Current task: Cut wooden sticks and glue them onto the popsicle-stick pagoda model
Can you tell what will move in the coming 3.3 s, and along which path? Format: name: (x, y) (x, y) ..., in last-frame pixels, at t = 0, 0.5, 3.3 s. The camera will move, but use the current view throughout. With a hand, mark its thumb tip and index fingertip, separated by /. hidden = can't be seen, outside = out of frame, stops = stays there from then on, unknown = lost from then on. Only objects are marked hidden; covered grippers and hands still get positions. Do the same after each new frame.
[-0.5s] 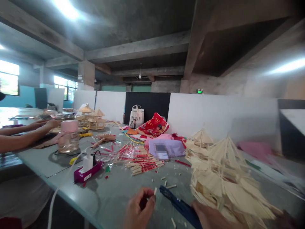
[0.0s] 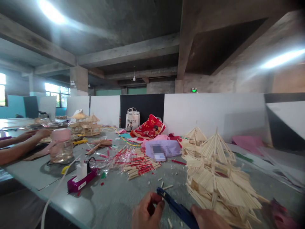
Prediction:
dark blue cutting pliers: hidden (164, 201) (176, 228)
short wooden stick piece: (163, 198) (144, 207) hidden
left hand: (162, 200)/(162, 205) (149, 200)/(152, 206) unknown

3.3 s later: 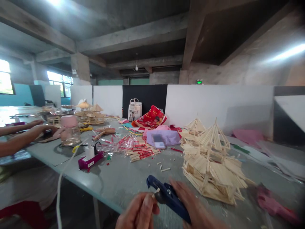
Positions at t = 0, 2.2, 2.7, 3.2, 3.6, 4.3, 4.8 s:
dark blue cutting pliers: (169, 197) (162, 181) (136, 174) (139, 175) (141, 171) stops
short wooden stick piece: hidden (146, 177) (143, 172) (140, 166) (201, 172) (205, 140) (209, 141)
right hand: (189, 216)/(171, 178) (162, 194)/(170, 200) (132, 181)/(141, 172) (149, 166)/(147, 168) (207, 174)/(202, 179) unknown

